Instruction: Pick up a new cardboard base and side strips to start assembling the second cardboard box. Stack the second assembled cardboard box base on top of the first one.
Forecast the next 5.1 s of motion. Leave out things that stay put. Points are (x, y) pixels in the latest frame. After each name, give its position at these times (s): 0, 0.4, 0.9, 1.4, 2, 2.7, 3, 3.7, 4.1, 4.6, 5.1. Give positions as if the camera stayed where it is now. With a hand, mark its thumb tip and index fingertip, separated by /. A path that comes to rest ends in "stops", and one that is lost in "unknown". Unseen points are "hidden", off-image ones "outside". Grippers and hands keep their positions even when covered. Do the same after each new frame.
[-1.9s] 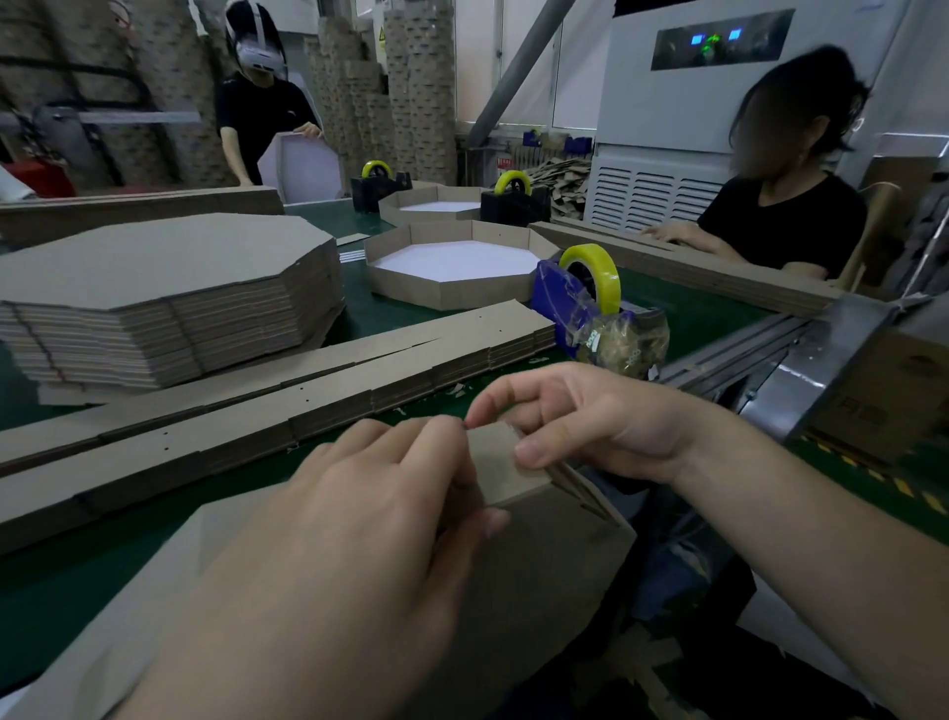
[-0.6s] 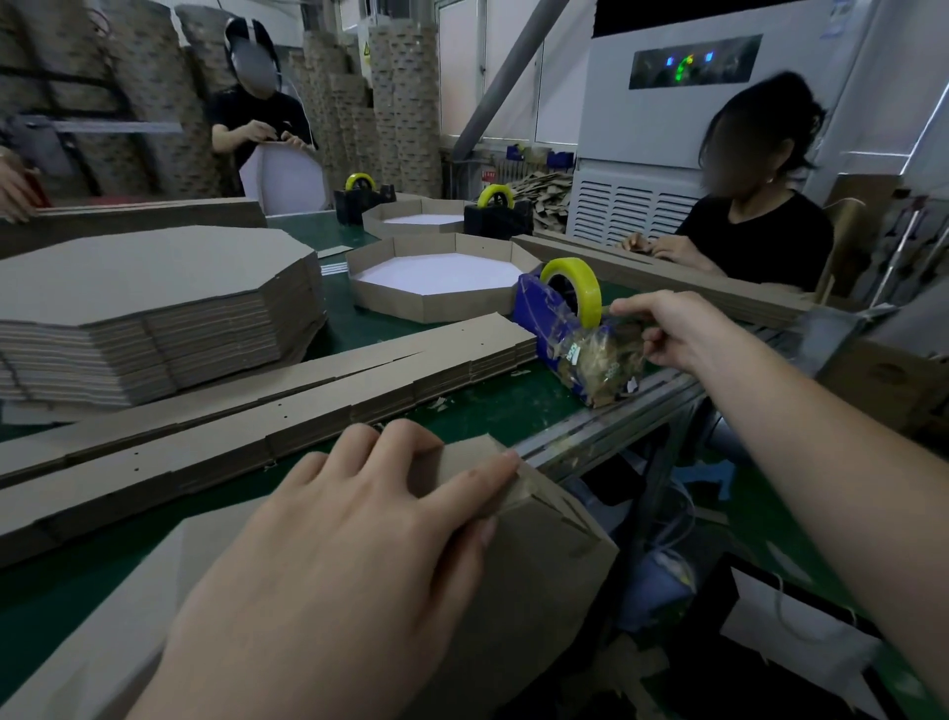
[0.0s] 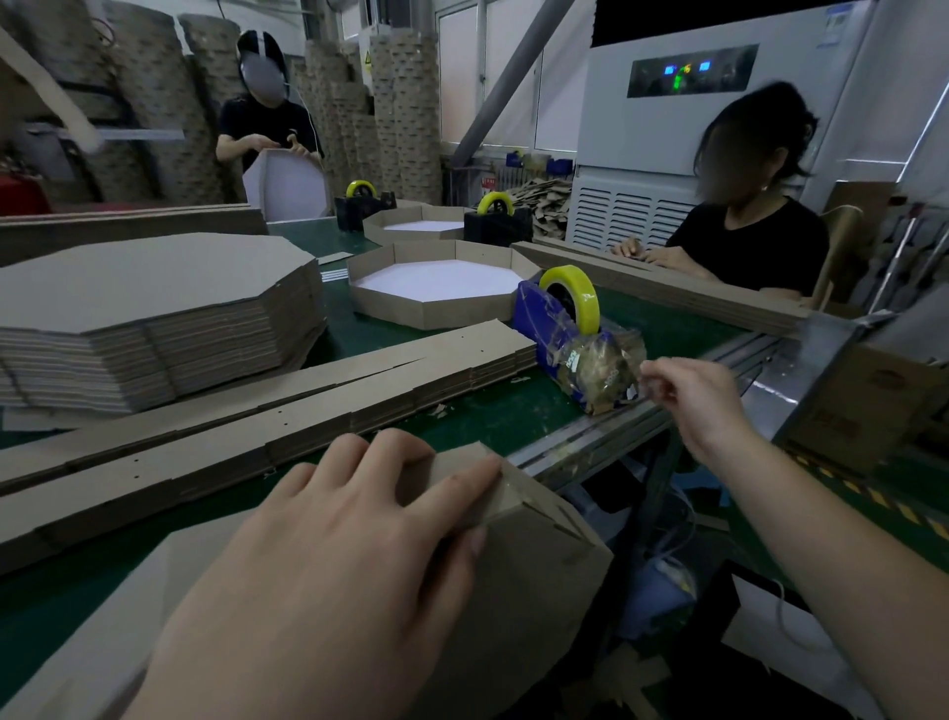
octagonal cardboard tray: (467, 624) (456, 631) (452, 634) (449, 635) (454, 645) (421, 692) outside hidden (355, 63) (427, 203) (422, 252)
piece of clear tape: (632, 371) (656, 385) (484, 373) (471, 457) (491, 485) (477, 510) (463, 567) hidden hidden hidden hidden
left hand: (475, 533)/(478, 479) (469, 542)/(470, 486) (471, 547)/(432, 530) (437, 550)/(397, 521) (466, 556)/(450, 501) (434, 599)/(424, 471) outside/(414, 528) unknown
right hand: (641, 368)/(640, 381) (664, 381)/(662, 394) (522, 386)/(532, 398) (502, 459)/(518, 471) (480, 470)/(535, 478) (441, 562)/(416, 463) (430, 650)/(396, 494) unknown

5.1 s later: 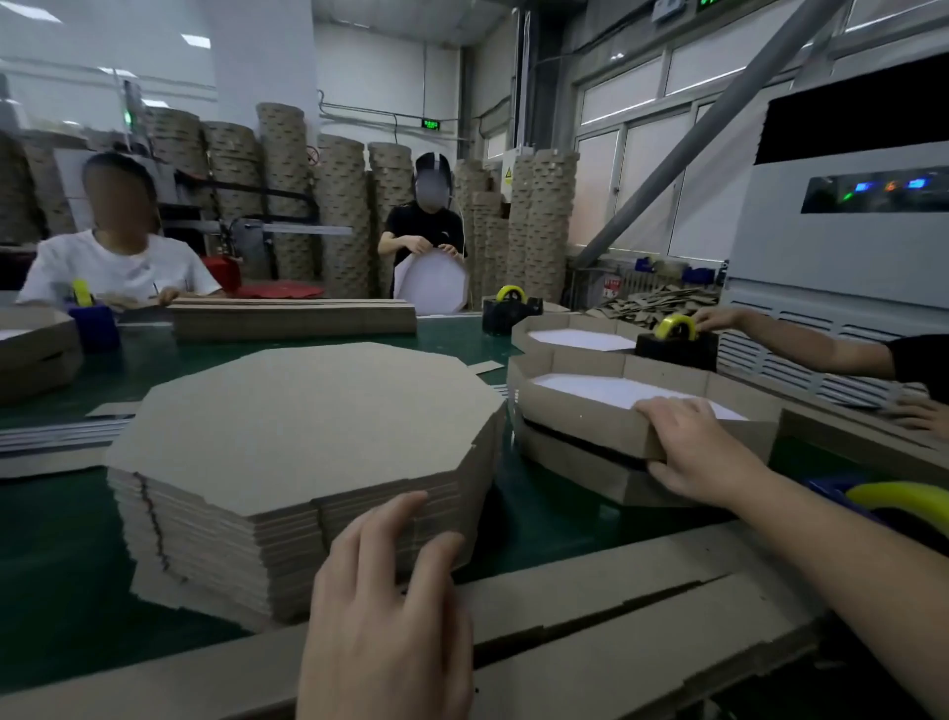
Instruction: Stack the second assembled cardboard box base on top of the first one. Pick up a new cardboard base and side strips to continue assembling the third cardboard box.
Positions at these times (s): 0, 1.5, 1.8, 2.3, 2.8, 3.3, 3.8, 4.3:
octagonal cardboard tray: (635, 401) (662, 414) stops
octagonal cardboard base: (311, 416) (302, 413) (316, 442) (440, 644) hidden outside outside outside
cardboard side strip: (571, 668) (571, 668) (571, 668) (571, 668) (571, 668) (571, 668) (450, 680) (467, 671)
left hand: (441, 578)/(452, 550) (432, 588)/(440, 558) (351, 535)/(369, 637) outside unknown
right hand: (643, 458)/(629, 403) (401, 503)/(391, 437) (420, 513)/(413, 513) outside unknown

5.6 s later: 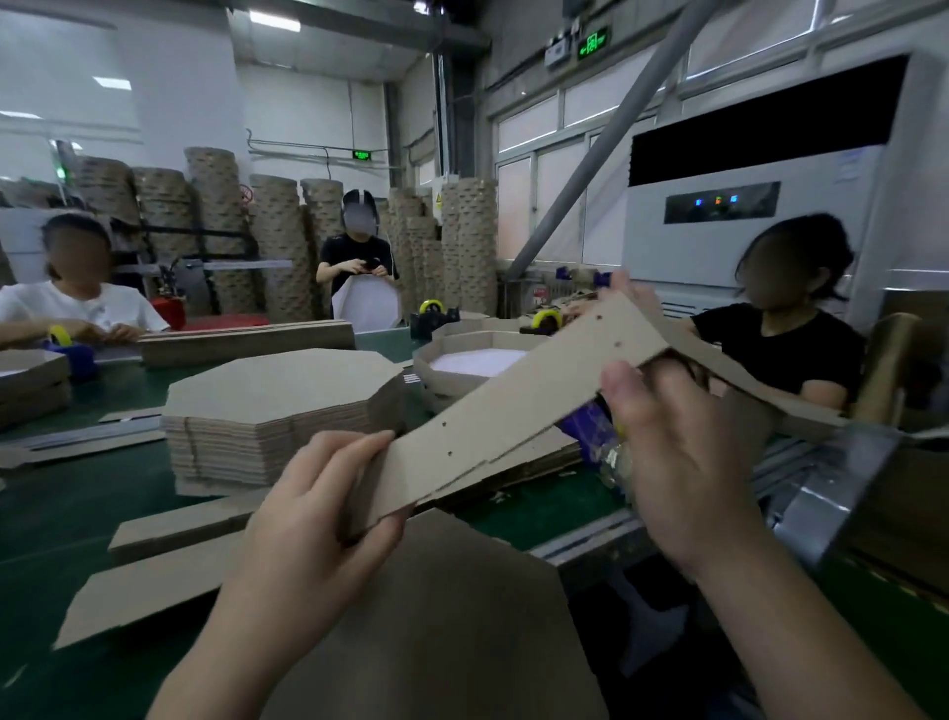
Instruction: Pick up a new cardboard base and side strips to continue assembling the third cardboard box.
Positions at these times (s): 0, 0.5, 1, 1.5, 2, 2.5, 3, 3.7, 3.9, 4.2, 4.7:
octagonal cardboard base: (430, 646) (430, 646) (430, 646) (425, 658) (443, 641) (437, 657) (439, 651) (494, 627) (489, 627) (499, 616) (512, 608)
cardboard side strip: (571, 364) (608, 476) (514, 482) (479, 484) (477, 493) (461, 504) (455, 515) (514, 510) (510, 511) (515, 507) (525, 505)
left hand: (404, 504)/(397, 436) (455, 526)/(464, 471) (471, 525)/(474, 469) (364, 589)/(356, 525) (409, 584)/(376, 467) (410, 587)/(370, 454) (419, 543)/(432, 513) (469, 534)/(486, 505) (463, 532)/(483, 507) (471, 527)/(488, 510) (476, 526)/(489, 513)
right hand: (614, 360)/(576, 309) (650, 474)/(617, 478) (483, 503)/(480, 457) (488, 495)/(482, 464) (501, 504)/(488, 473) (484, 515)/(468, 487) (493, 527)/(471, 490) (518, 508)/(498, 485) (635, 405)/(632, 408) (643, 421)/(646, 437) (641, 426)/(643, 428)

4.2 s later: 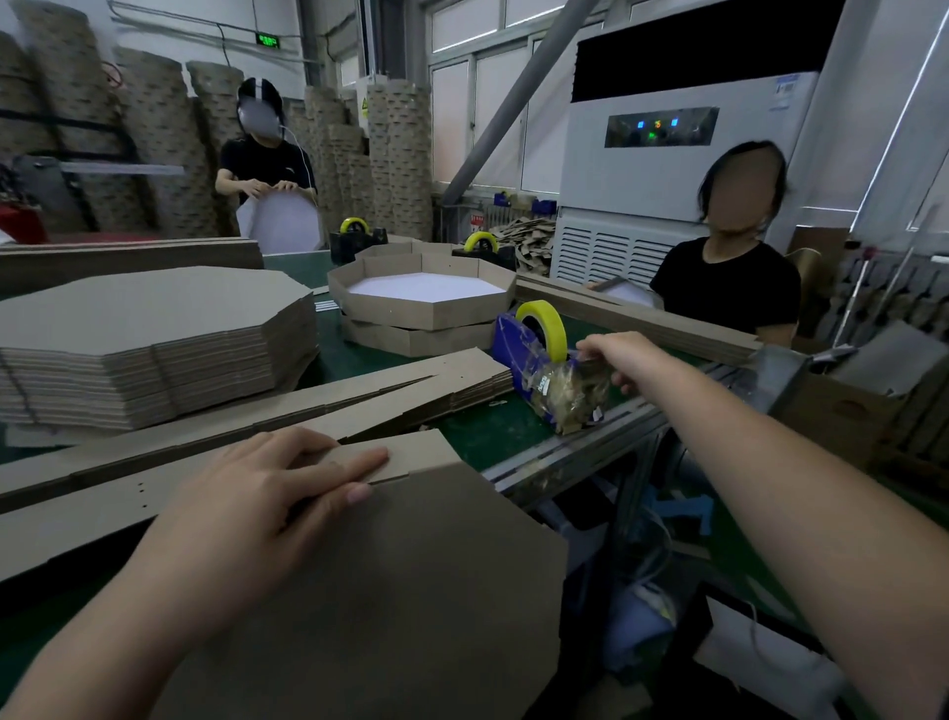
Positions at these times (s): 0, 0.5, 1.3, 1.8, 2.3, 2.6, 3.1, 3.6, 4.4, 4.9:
octagonal cardboard base: (371, 616) (386, 599) (400, 599) (399, 604) (371, 610) (365, 620) (369, 612) (363, 649) (387, 640) (387, 636)
cardboard side strip: (415, 451) (424, 449) (436, 447) (436, 455) (432, 461) (432, 460) (428, 462) (436, 472) (415, 479) (456, 470)
piece of clear tape: hidden hidden (612, 393) (459, 427) (407, 477) (403, 481) (403, 499) (407, 516) hidden hidden
left hand: (365, 475)/(395, 451) (374, 472)/(398, 453) (389, 475)/(416, 450) (405, 493)/(409, 473) (383, 507)/(412, 479) (383, 510)/(401, 487) (364, 518)/(407, 483) (434, 502)/(408, 512) (462, 567)/(419, 464) (431, 560)/(439, 470)
right hand: (577, 346)/(580, 363) (576, 352)/(578, 353) (622, 399)/(629, 416) (467, 437)/(462, 438) (398, 483)/(398, 522) (400, 490)/(394, 530) (390, 517)/(392, 546) (396, 534)/(382, 568) (436, 452)/(405, 471) (504, 450)/(499, 468)

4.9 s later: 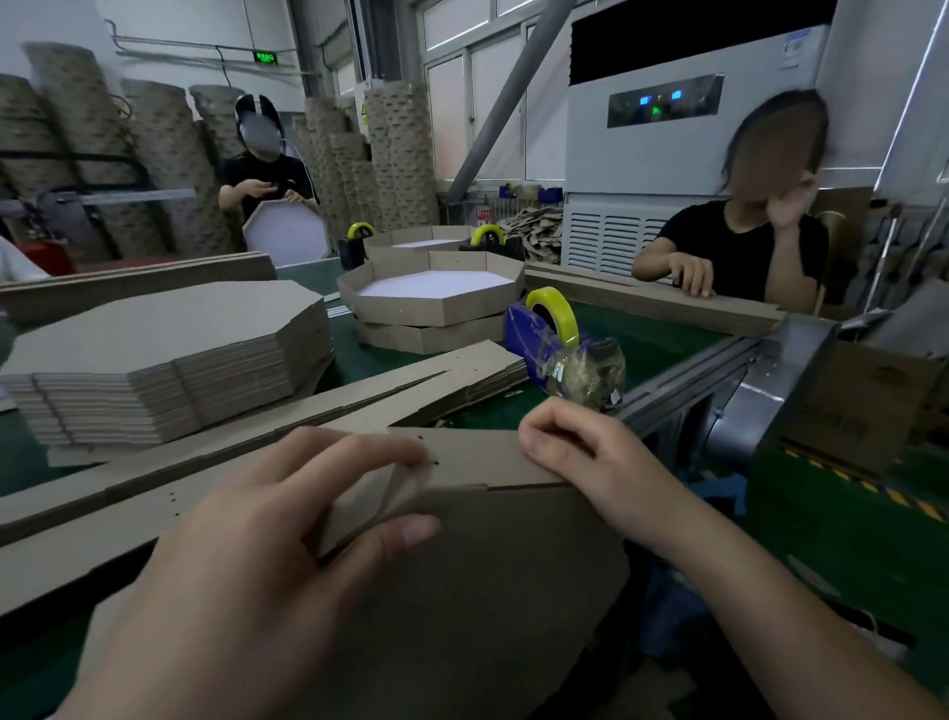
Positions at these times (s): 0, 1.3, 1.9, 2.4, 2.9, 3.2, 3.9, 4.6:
octagonal cardboard base: (408, 624) (415, 598) (428, 568) (436, 565) (433, 584) (412, 600) (404, 617) (405, 617)
cardboard side strip: (467, 457) (453, 473) (460, 464) (460, 463) (486, 458) (472, 455) (462, 464) (474, 462)
piece of clear tape: hidden hidden hidden (614, 378) (534, 399) (457, 486) (456, 483) (458, 496)
left hand: (442, 544)/(447, 456) (418, 504)/(440, 489) (432, 490)/(459, 467) (421, 496)/(447, 467) (466, 487)/(464, 483) (444, 485)/(448, 484) (432, 497)/(443, 473) (479, 474)/(452, 471)
right hand: (517, 435)/(513, 454) (585, 326)/(594, 348) (594, 324)/(597, 325) (630, 375)/(633, 390) (532, 400)/(536, 409) (449, 495)/(459, 512) (457, 488)/(461, 532) (450, 512)/(446, 552)

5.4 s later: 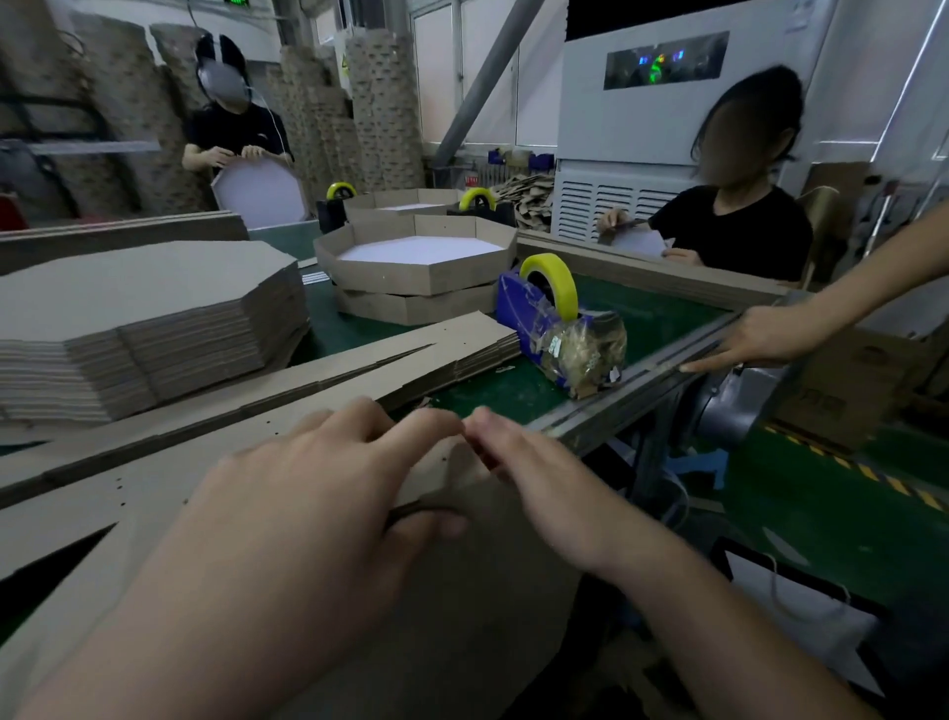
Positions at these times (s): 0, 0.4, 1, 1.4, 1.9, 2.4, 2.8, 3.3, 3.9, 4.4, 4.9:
octagonal cardboard base: (408, 638) (387, 616) (437, 641) (398, 673) (379, 637) (367, 655) (377, 645) (370, 654) (363, 689) stops
cardboard side strip: (452, 468) (472, 436) (476, 452) (431, 464) (468, 461) (467, 463) (476, 462) (473, 466) (470, 466) stops
piece of clear tape: hidden hidden hidden hidden hidden hidden (593, 293) (625, 351) (459, 483) (459, 485) (459, 506)
left hand: (485, 512)/(488, 400) (414, 526)/(438, 401) (424, 560)/(433, 412) (440, 534)/(468, 482) (438, 499)/(478, 467) (434, 503)/(469, 467) (439, 501)/(473, 467) (439, 495)/(464, 466) (446, 507)/(452, 486) (433, 508)/(446, 479) (420, 517)/(464, 488)
right hand: (469, 408)/(438, 460) (515, 406)/(522, 429) (553, 405)/(520, 411) (469, 435)/(450, 437) (524, 355)/(505, 373) (589, 309)/(595, 318) (601, 295)/(601, 302) (637, 356)/(640, 373) (468, 490)/(460, 525) (470, 505)/(452, 540) (458, 536)/(437, 558)

